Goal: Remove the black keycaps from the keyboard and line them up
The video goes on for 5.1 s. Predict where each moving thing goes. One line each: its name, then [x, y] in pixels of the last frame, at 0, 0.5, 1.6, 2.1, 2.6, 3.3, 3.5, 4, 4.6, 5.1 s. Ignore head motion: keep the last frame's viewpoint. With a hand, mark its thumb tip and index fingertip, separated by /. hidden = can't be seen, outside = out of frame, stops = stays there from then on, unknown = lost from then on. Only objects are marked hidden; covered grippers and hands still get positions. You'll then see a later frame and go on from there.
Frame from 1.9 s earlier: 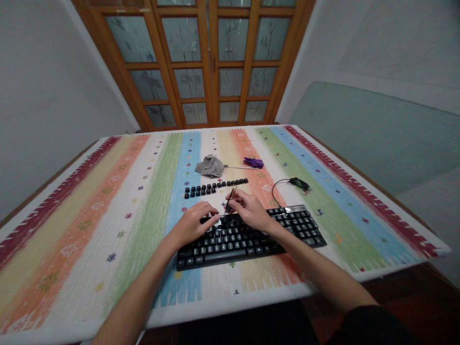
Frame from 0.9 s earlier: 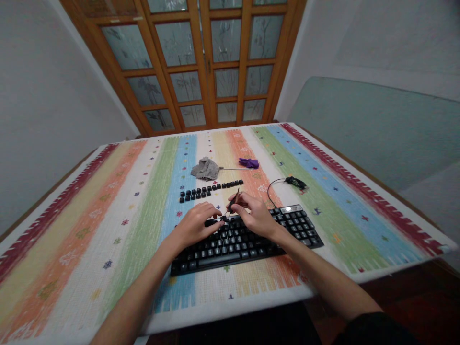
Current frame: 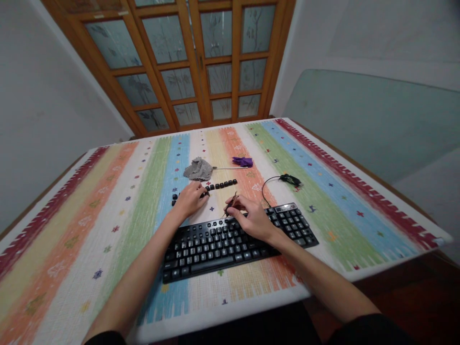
small keycap puller tool: [231, 204] [229, 207] [228, 209] [229, 209] [229, 210] [229, 210] [228, 211] [228, 211] [224, 216] [215, 219]
left hand: [207, 196]/[207, 195] [205, 198]/[206, 195] [208, 196]/[207, 196] [206, 196]/[205, 194] [203, 197]/[203, 195] [202, 198]/[203, 196] [202, 197]/[203, 196] [199, 197]/[200, 194] [202, 223]/[201, 227] [203, 224]/[202, 228]
right hand: [228, 209]/[227, 209] [226, 213]/[225, 213] [224, 216]/[223, 213] [225, 217]/[224, 215] [225, 218]/[225, 218] [224, 218]/[224, 218] [225, 218]/[223, 216] [224, 219]/[223, 216] [220, 223]/[222, 225] [213, 228]/[212, 226]

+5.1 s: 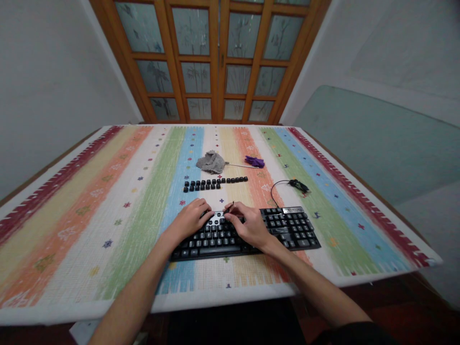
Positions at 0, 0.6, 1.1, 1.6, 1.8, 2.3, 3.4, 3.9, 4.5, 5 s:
small keycap puller tool: [229, 208] [229, 207] [231, 211] [229, 207] [229, 204] [240, 203] [245, 205] [252, 200] stops
black keycap: hidden hidden hidden hidden hidden hidden [227, 212] [231, 206] [222, 185] [223, 185]
left hand: [214, 212]/[211, 216] [214, 213]/[211, 215] [214, 212]/[210, 215] [214, 213]/[211, 215] [213, 214]/[211, 215] [216, 215]/[215, 214] [228, 216]/[225, 215] [232, 207]/[229, 207] [223, 187]/[223, 187] [223, 187]/[222, 187]
right hand: [226, 215]/[225, 214] [228, 212]/[225, 214] [228, 216]/[226, 218] [228, 210]/[227, 212] [227, 208]/[226, 211] [237, 203]/[237, 204] [242, 209]/[238, 208] [254, 200]/[251, 200] stops

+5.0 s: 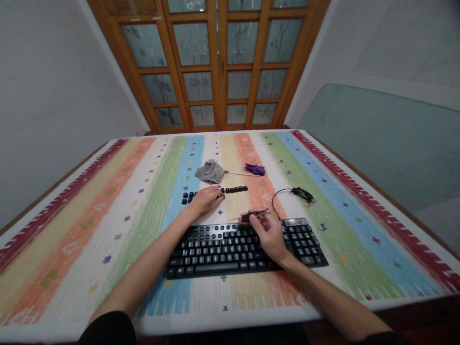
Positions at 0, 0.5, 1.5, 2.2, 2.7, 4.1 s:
small keycap puller tool: [249, 217] [249, 216] [249, 219] [249, 220] [248, 220] [237, 224]
left hand: [222, 198]/[221, 198] [220, 197]/[219, 194] [215, 191]/[218, 192] [216, 190]/[219, 192] [212, 184]/[215, 186] [220, 241]/[223, 231]
right hand: [251, 216]/[249, 214] [251, 216]/[249, 214] [251, 218]/[248, 216] [250, 220]/[247, 219] [249, 219]/[247, 218] [234, 230]/[231, 230]

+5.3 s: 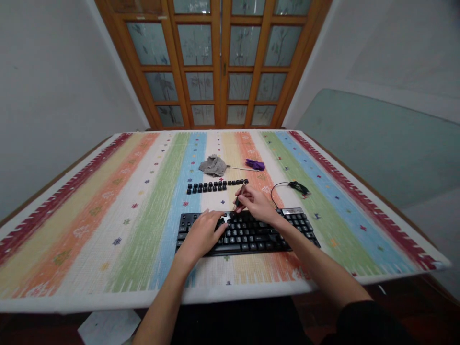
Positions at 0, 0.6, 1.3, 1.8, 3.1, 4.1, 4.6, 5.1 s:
small keycap puller tool: [239, 196] [256, 201] [264, 201] [260, 201] [266, 199] [249, 208] [239, 209] [242, 204]
black keycap: hidden [244, 210] [247, 213] [242, 212] [228, 187] stops
left hand: [226, 224]/[227, 217] [248, 222]/[247, 209] [250, 216]/[249, 215] [243, 214]/[243, 214] [227, 188]/[226, 188] [224, 219]/[225, 217] stops
right hand: [236, 196]/[238, 198] [255, 203]/[252, 201] [263, 203]/[260, 202] [259, 204]/[256, 203] [264, 202]/[262, 202] [246, 214]/[244, 213] [237, 214]/[234, 216] [242, 209]/[239, 209]

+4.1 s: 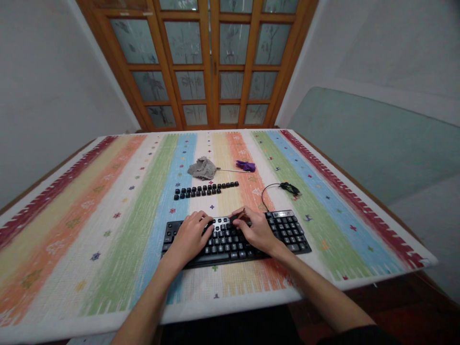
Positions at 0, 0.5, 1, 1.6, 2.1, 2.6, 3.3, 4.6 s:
small keycap puller tool: [238, 215] [227, 216] [231, 210] [228, 208] [234, 203] [244, 203] stops
left hand: [213, 226]/[213, 223] [212, 226]/[214, 224] [213, 226]/[214, 223] [212, 227]/[214, 224] [222, 223]/[221, 220] [225, 206]/[224, 205] [224, 192]/[222, 192] [223, 181]/[223, 184]
right hand: [234, 220]/[232, 219] [225, 222]/[222, 223] [230, 216]/[227, 216] [227, 212]/[226, 213] [232, 205]/[231, 205] [243, 202]/[241, 200] [242, 209]/[239, 209] [245, 207]/[243, 207]

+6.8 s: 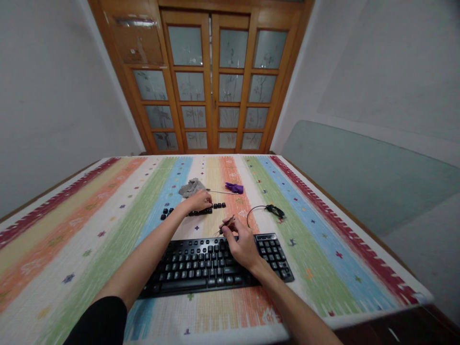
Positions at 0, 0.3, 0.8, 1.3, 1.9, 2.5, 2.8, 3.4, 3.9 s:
small keycap puller tool: [226, 225] [226, 225] [226, 225] [228, 224] [220, 232] [217, 235] [217, 235] [216, 242] [216, 230]
left hand: [209, 205]/[211, 206] [210, 204]/[211, 207] [210, 204]/[212, 208] [206, 202]/[209, 205] [203, 255]/[208, 249] [205, 258]/[208, 247] [204, 259]/[208, 248] [206, 264]/[209, 252] [209, 274]/[209, 255]
right hand: [224, 228]/[222, 229] [224, 228]/[222, 228] [224, 228]/[222, 227] [226, 225]/[224, 224] [217, 235]/[217, 234] [214, 241]/[213, 240] [214, 240]/[213, 240] [209, 249]/[208, 247] [209, 241]/[212, 238]

